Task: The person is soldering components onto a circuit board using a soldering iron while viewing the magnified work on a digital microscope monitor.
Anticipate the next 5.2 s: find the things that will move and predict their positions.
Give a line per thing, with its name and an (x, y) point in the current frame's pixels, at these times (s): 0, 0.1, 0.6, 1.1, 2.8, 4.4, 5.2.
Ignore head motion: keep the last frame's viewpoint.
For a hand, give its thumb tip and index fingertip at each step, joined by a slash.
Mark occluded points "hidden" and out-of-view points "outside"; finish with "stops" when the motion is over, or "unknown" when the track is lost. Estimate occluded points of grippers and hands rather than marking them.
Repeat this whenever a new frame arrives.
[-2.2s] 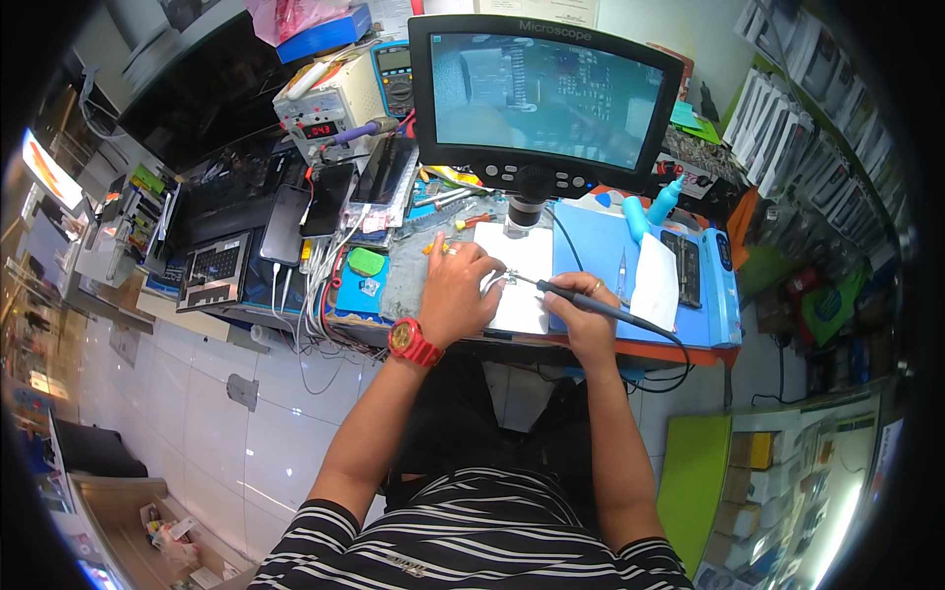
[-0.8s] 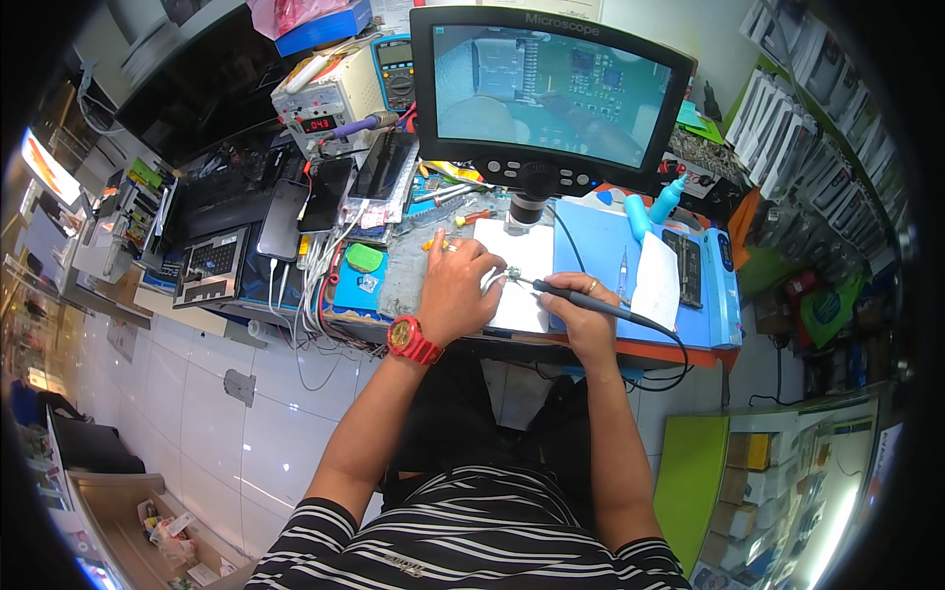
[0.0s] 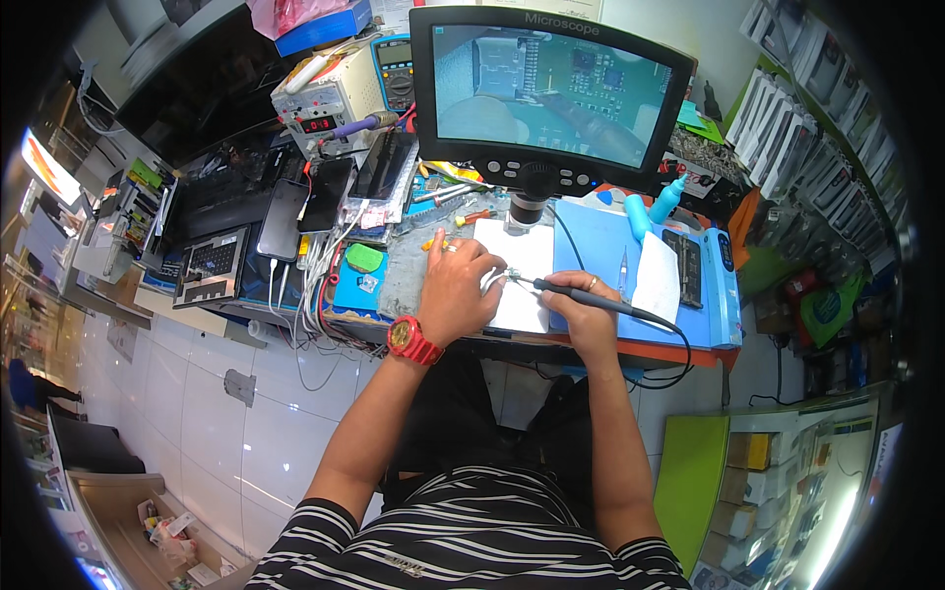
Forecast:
black soldering iron: (581, 296) (582, 296) (582, 295) (582, 292) (586, 288) (584, 276) (587, 266)

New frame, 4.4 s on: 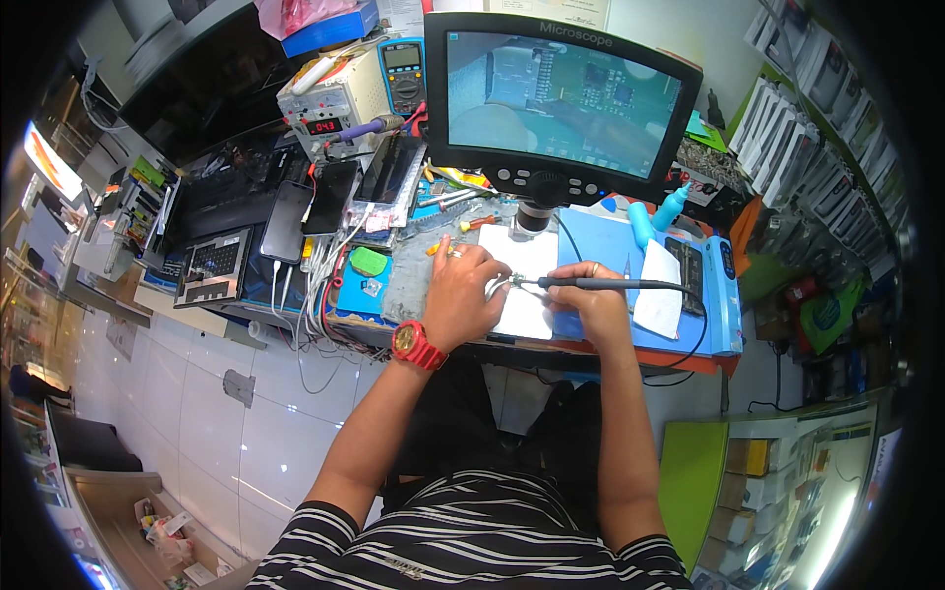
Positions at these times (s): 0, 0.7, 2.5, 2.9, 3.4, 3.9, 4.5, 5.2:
black soldering iron: (588, 283) (591, 273) stops
right hand: (553, 288)/(554, 276) (555, 274)/(564, 269) (541, 280)/(551, 274) (544, 277)/(552, 269) (543, 276)/(551, 269) (544, 274)/(553, 266) (554, 268)/(562, 269) (554, 264)/(561, 269)

